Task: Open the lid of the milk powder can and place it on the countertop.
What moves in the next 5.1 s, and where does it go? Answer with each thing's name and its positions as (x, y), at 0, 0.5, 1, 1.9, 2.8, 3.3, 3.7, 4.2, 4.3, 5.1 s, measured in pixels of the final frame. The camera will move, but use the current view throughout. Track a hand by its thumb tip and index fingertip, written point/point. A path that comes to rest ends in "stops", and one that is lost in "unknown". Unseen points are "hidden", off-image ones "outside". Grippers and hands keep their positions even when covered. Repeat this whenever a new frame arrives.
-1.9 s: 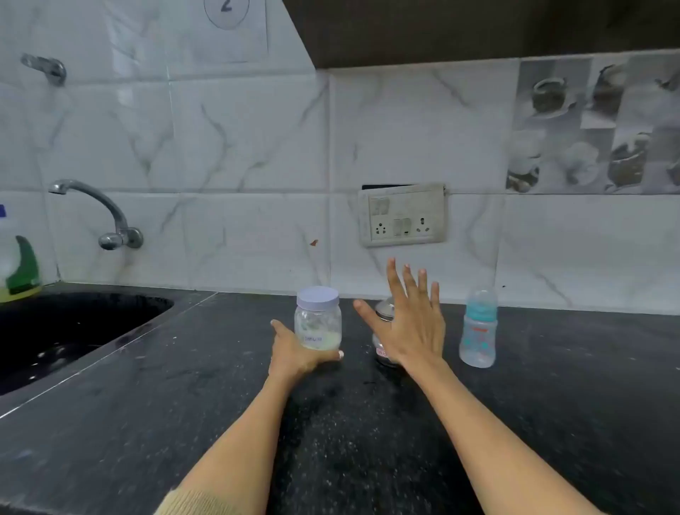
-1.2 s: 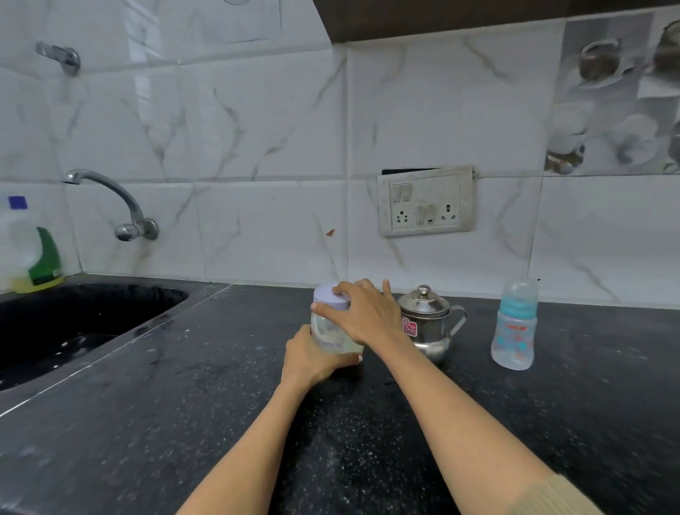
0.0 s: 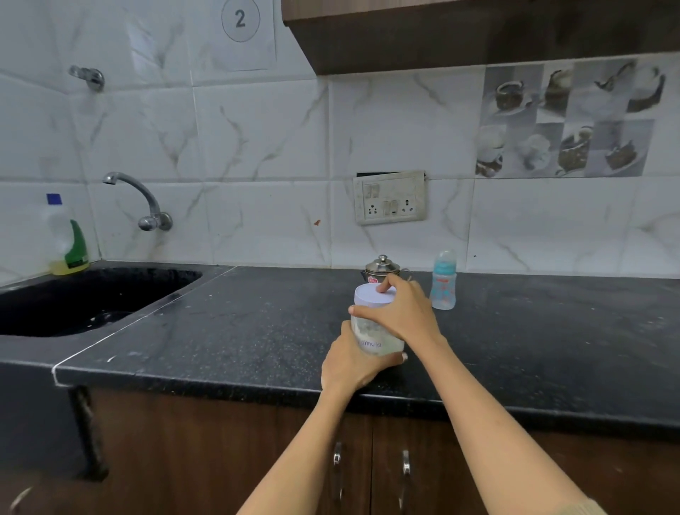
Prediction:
clear milk powder jar: (376, 329) (379, 328) (379, 328) (379, 328) (379, 329) (379, 329) (379, 324) (348, 316) (341, 316) (326, 317)
lavender jar lid: (373, 294) (377, 293) (377, 294) (380, 298) (377, 295) (375, 293) (407, 282) (397, 313) (388, 315) (361, 319)
left hand: (409, 355)/(364, 326) (403, 355)/(363, 327) (403, 353)/(364, 326) (403, 352)/(365, 325) (404, 353)/(366, 327) (404, 353)/(366, 327) (407, 354)/(366, 326) (378, 336)/(333, 330) (370, 334)/(324, 330) (351, 337)/(298, 334)
right hand: (350, 307)/(378, 293) (358, 306)/(379, 292) (366, 312)/(375, 295) (356, 291)/(360, 280) (365, 300)/(366, 283) (360, 305)/(356, 278) (397, 273)/(394, 260) (392, 309)/(411, 319) (382, 313)/(404, 322) (347, 331)/(364, 328)

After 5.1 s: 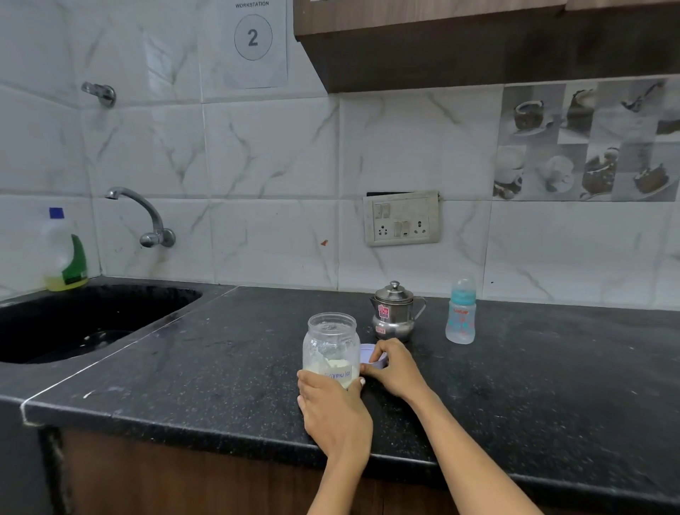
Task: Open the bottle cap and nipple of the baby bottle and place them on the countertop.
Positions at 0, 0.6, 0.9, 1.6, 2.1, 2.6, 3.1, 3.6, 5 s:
patterned baby bottle: (460, 322) (460, 322) (460, 322) (466, 317) (459, 321) (452, 343) (452, 370) (456, 376) (453, 377)
clear bottle cap: (464, 287) (464, 287) (464, 287) (465, 287) (460, 289) (452, 302) (448, 317) stops
bottle nipple with blue ring: (463, 296) (463, 296) (463, 296) (465, 297) (460, 299) (452, 315) (448, 335) (450, 338) (441, 340)
left hand: (359, 378)/(299, 372) (365, 380)/(307, 374) (374, 366)/(280, 359) (419, 456)/(396, 405) (412, 397)/(398, 377) (407, 387)/(391, 379) (411, 388)/(389, 379) (473, 346)/(439, 322) (456, 348)/(440, 327)
right hand: (354, 369)/(373, 367) (363, 371)/(365, 345) (373, 351)/(392, 318) (449, 324)/(492, 316) (438, 332)/(471, 325) (431, 352)/(464, 340) (424, 379)/(453, 362) (429, 373)/(440, 355) (416, 318)/(437, 309)

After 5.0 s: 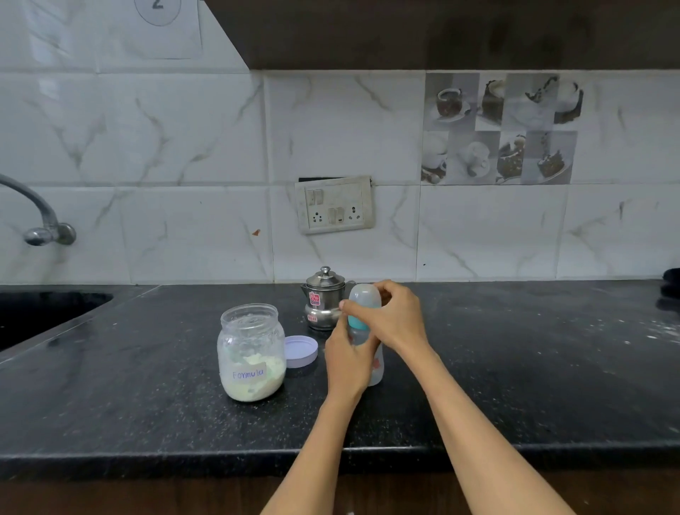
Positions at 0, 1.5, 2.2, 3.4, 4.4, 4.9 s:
clear bottle cap: (364, 297) (365, 301) (365, 299) (363, 296) (410, 346) (410, 344)
right hand: (340, 301)/(362, 290) (337, 323)/(366, 306) (338, 316)/(363, 299) (347, 317)/(350, 308) (408, 332)/(380, 324) (342, 322)/(365, 311)

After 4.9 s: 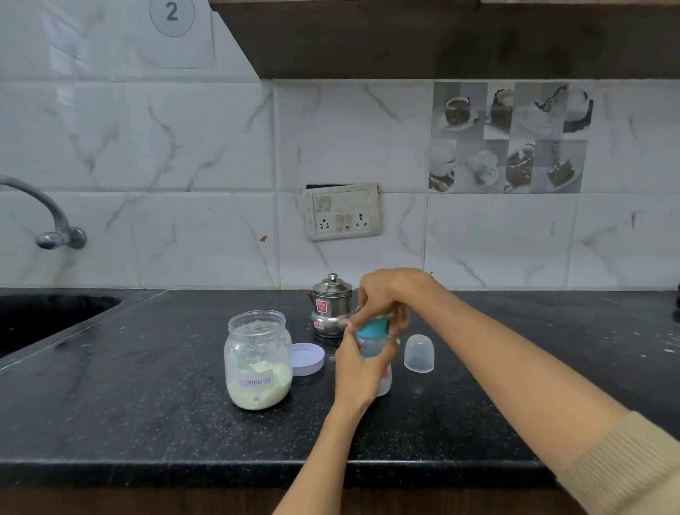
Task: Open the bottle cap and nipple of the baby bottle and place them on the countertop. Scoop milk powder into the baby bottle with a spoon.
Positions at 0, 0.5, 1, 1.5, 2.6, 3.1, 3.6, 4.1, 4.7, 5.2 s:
patterned baby bottle: (375, 363) (375, 363) (375, 362) (373, 354) (359, 339) stops
bottle nipple with blue ring: (373, 325) (373, 323) (373, 323) (397, 290) (436, 384) (431, 379) stops
left hand: (397, 337)/(379, 317) (397, 346)/(378, 326) (399, 349)/(378, 329) (399, 351)/(375, 328) (409, 356)/(355, 317) (283, 373)/(176, 330) (282, 380)/(197, 343) (282, 385)/(202, 339) stops
right hand: (350, 330)/(374, 319) (337, 321)/(352, 301) (346, 323)/(350, 312) (404, 297)/(377, 293) (426, 363)/(410, 338) (338, 301)/(324, 290) (232, 310)/(250, 323) (195, 316)/(255, 339) (206, 294)/(256, 337) (232, 322)/(253, 330)

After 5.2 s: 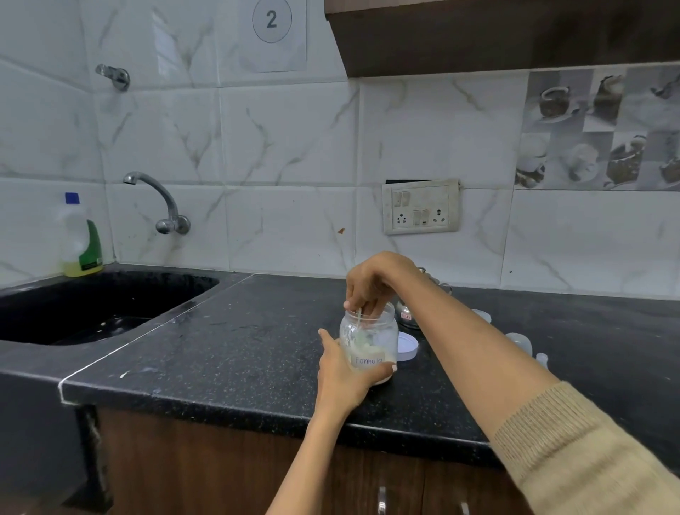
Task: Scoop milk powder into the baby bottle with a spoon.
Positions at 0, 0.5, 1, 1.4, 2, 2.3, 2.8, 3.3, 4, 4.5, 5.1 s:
patterned baby bottle: (482, 317) (482, 317) (482, 317) (482, 317) (482, 317) (482, 317) (482, 317) (482, 345) (476, 346) stops
pale green measuring spoon: (360, 327) (364, 338) (362, 332) (364, 324) (382, 303) (410, 294) (491, 292) (500, 306) (496, 310) (494, 313) (505, 309)
left hand: (392, 362)/(319, 321) (392, 364)/(316, 322) (396, 365)/(328, 321) (396, 366)/(356, 326) (397, 367)/(360, 337) (393, 351)/(303, 310) (522, 353)/(434, 301) (499, 357)/(463, 338) (496, 356)/(460, 337) (497, 359)/(461, 336) (497, 362)/(460, 338)
right hand: (345, 306)/(359, 315) (364, 317)/(357, 316) (370, 330)/(356, 330) (370, 313)/(356, 312) (407, 297)/(395, 293) (438, 293)/(426, 286) (523, 294)/(509, 287) (530, 307)/(517, 297) (518, 312)/(493, 312) (519, 315)/(498, 306) (527, 316)/(524, 309)

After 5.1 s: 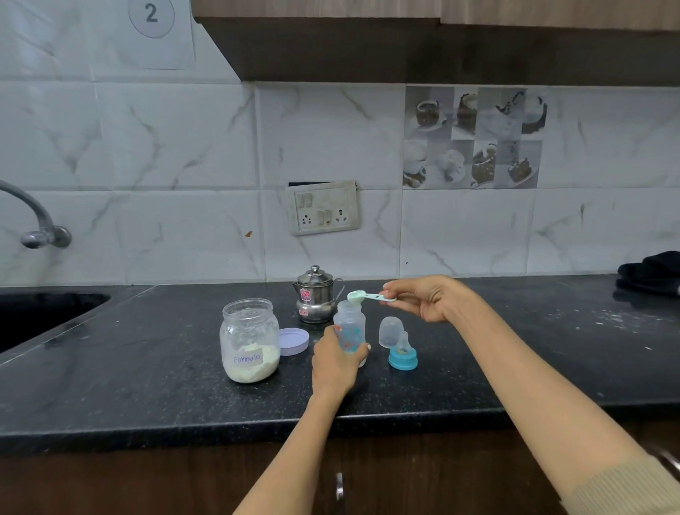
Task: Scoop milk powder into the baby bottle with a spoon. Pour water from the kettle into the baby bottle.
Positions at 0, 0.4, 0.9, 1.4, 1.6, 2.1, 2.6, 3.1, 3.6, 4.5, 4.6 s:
pale green measuring spoon: (368, 296) (361, 284) (281, 280) (251, 311) (250, 326) hidden hidden hidden hidden hidden hidden
left hand: (369, 344)/(342, 327) (371, 334)/(319, 312) (279, 338)/(178, 315) (274, 355)/(236, 336) (270, 355)/(236, 335) (270, 357)/(233, 342) (271, 338)/(183, 325) (383, 340)/(331, 308) (363, 344)/(351, 316) (364, 342)/(347, 312) (364, 342)/(347, 312)
right hand: (385, 301)/(383, 295) (377, 289)/(376, 284) (298, 281)/(298, 278) (256, 299)/(254, 301) (244, 301)/(251, 300) (269, 289)/(269, 286) (357, 261)/(356, 264) (348, 260)/(350, 261) (333, 285)/(334, 283) (348, 291)/(345, 287) (351, 288)/(347, 286)

